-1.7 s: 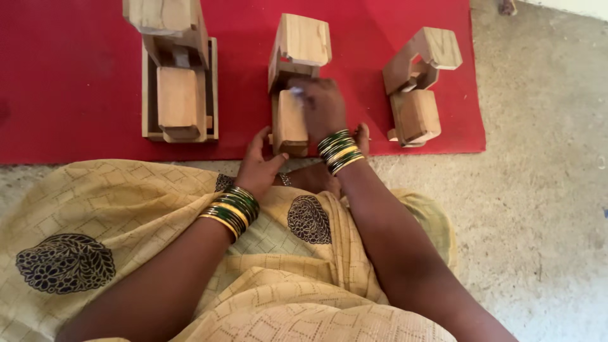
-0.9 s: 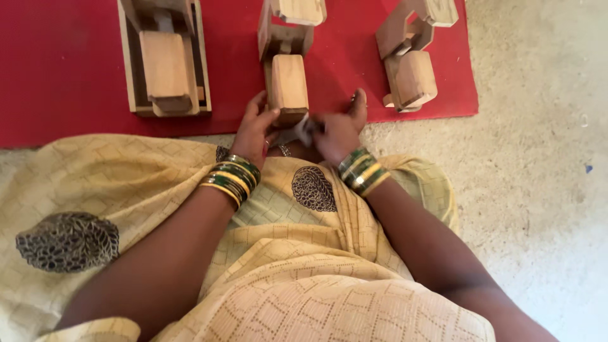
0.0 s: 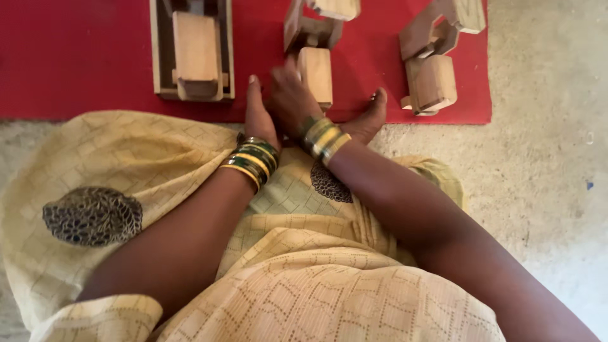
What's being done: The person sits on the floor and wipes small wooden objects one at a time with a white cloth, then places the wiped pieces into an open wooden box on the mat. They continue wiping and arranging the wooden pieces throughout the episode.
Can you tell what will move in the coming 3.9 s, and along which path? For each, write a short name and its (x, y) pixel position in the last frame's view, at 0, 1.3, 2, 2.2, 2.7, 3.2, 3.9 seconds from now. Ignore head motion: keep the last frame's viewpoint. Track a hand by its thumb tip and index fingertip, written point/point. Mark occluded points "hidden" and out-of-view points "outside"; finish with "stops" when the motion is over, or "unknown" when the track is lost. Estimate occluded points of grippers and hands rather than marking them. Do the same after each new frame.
white cloth: hidden (321, 117) (311, 86) (296, 101) (336, 85) (309, 20) hidden
left hand: (250, 76)/(275, 81) (271, 89)/(285, 97) (259, 86)/(279, 93) (266, 87)/(294, 98) (268, 89)/(277, 93) stops
right hand: (268, 108)/(276, 97) (328, 124)/(323, 117) (280, 114)/(284, 101) (301, 126)/(292, 105) (343, 89)/(339, 73) (300, 51)/(304, 33) (290, 56)/(300, 44)

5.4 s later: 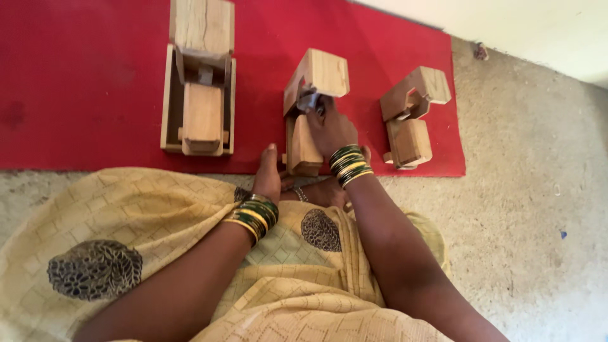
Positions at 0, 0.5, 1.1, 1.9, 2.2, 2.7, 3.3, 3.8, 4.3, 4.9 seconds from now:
white cloth: (309, 102) (315, 106) (308, 110) hidden hidden (291, 128) (315, 109) (311, 108) (317, 106) (334, 106)
left hand: (270, 145)/(274, 147) (271, 145)/(274, 144) (270, 150)/(275, 153) (324, 170)/(287, 137) (323, 172)/(289, 133) (317, 170)/(290, 139) (317, 171)/(290, 142) (319, 167)/(290, 141) stops
right hand: (309, 110)/(321, 97) (306, 109)/(318, 117) (309, 115)/(321, 117) (284, 130)/(291, 130) (289, 127)/(298, 128) (315, 121)/(306, 119) (315, 118)/(318, 102) (312, 119)/(309, 111) (325, 120)/(323, 108) (338, 90)/(346, 72)

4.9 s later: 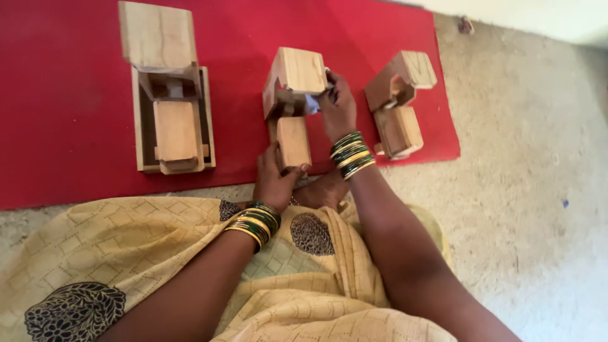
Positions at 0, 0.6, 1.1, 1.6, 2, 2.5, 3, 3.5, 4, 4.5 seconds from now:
medium wooden toy vehicle: (293, 107) (291, 108) (292, 110) (300, 102) (297, 111) (290, 111) (292, 114) (291, 114) (324, 136) (267, 140)
white cloth: (314, 102) (333, 78) (309, 55) (271, 103) (319, 43) (309, 155) (308, 119) (297, 190) (301, 179) (307, 164)
left hand: (306, 165)/(275, 141) (307, 165)/(276, 140) (309, 162)/(277, 139) (307, 168)/(279, 148) (305, 155)/(275, 140) (285, 145)/(279, 138) (292, 149)/(279, 136) (289, 146)/(276, 137) (291, 168)/(307, 173) (246, 158)/(277, 167)
right hand: (317, 84)/(323, 65) (337, 91)/(333, 83) (267, 79)/(270, 44) (262, 134)/(263, 131) (330, 48)/(326, 19) (312, 165)/(310, 157) (296, 141)/(298, 112) (302, 188)/(303, 174) (358, 136)/(341, 139) (319, 186)/(313, 163)

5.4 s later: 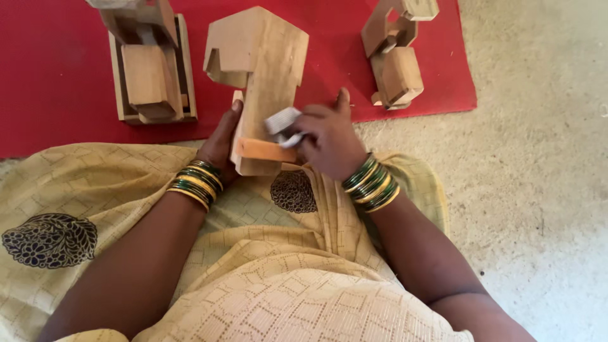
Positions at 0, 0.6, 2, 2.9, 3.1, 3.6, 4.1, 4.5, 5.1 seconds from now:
medium wooden toy vehicle: (261, 87) (254, 76) (260, 66) (299, 77) (310, 94) (321, 111) (318, 101) (318, 95) (332, 101)
white cloth: (284, 126) (260, 165) (308, 44) (341, 27) (348, 40) (351, 56) (356, 54) (352, 56) (360, 55)
left hand: (233, 102)/(268, 111) (226, 93)/(267, 99) (274, 119)/(250, 88) (288, 133)/(248, 60) (281, 136)/(266, 74) (281, 141)/(281, 86) (282, 142)/(272, 76) (283, 139)/(272, 79) (291, 147)/(284, 81)
right hand: (308, 141)/(298, 136) (277, 182)/(268, 166) (300, 66)/(297, 22) (352, 36)/(356, 18) (344, 44)/(355, 35) (343, 53)/(357, 44) (337, 59)/(341, 47) (344, 69)/(351, 41) (349, 58)/(356, 50)

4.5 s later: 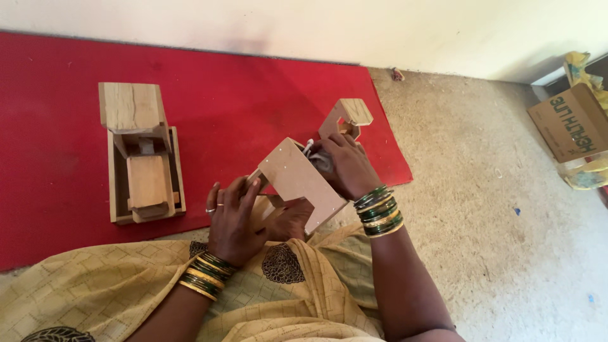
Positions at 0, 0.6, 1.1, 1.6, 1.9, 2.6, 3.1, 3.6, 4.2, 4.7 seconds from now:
medium wooden toy vehicle: (295, 188) (305, 191) (295, 190) (289, 186) (297, 196) (296, 194) (293, 198) (292, 191) (303, 202) (268, 170)
white cloth: (318, 158) (322, 155) (316, 153) (335, 176) (318, 159) (318, 155) (350, 206) (313, 164) (309, 171) (307, 175)
left hand: (264, 227)/(258, 180) (272, 233)/(267, 180) (266, 230)/(262, 181) (271, 227)/(257, 179) (266, 227)/(264, 184) (269, 229)/(256, 181) (271, 225)/(251, 179) (269, 224)/(252, 177) (262, 226)/(268, 183) (269, 226)/(225, 173)
right hand: (313, 168)/(316, 147) (315, 157)/(319, 151) (307, 162)/(308, 154) (331, 173)/(327, 170) (306, 164)/(301, 158) (316, 174)/(313, 160) (342, 203)/(329, 201) (314, 170)/(305, 157) (291, 159)/(291, 155) (306, 171)/(302, 163)

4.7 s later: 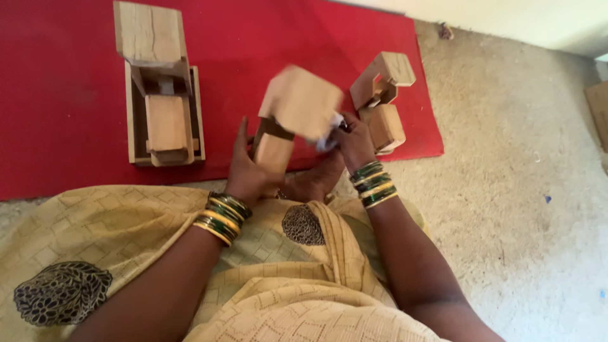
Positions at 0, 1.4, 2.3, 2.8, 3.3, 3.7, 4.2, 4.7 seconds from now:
medium wooden toy vehicle: (291, 122) (273, 125) (273, 124) (272, 123) (271, 121) (272, 121) (269, 123) (286, 111)
white cloth: (332, 132) (269, 121) (279, 123) (273, 141) (266, 161) (290, 170) (316, 180) hidden
left hand: (287, 181)/(244, 120) (261, 140)/(256, 139) (259, 138)/(260, 139) (260, 136)/(256, 138) (231, 134)/(264, 143) (219, 131)/(252, 135) (257, 143)/(258, 140) (258, 153)/(253, 130)
right hand: (331, 128)/(327, 119) (284, 128)/(278, 122) (290, 134)/(290, 128) (290, 159)/(287, 149) (289, 168)/(277, 160) (250, 171)/(256, 164) (317, 170)/(315, 167) (279, 167)/(301, 125)

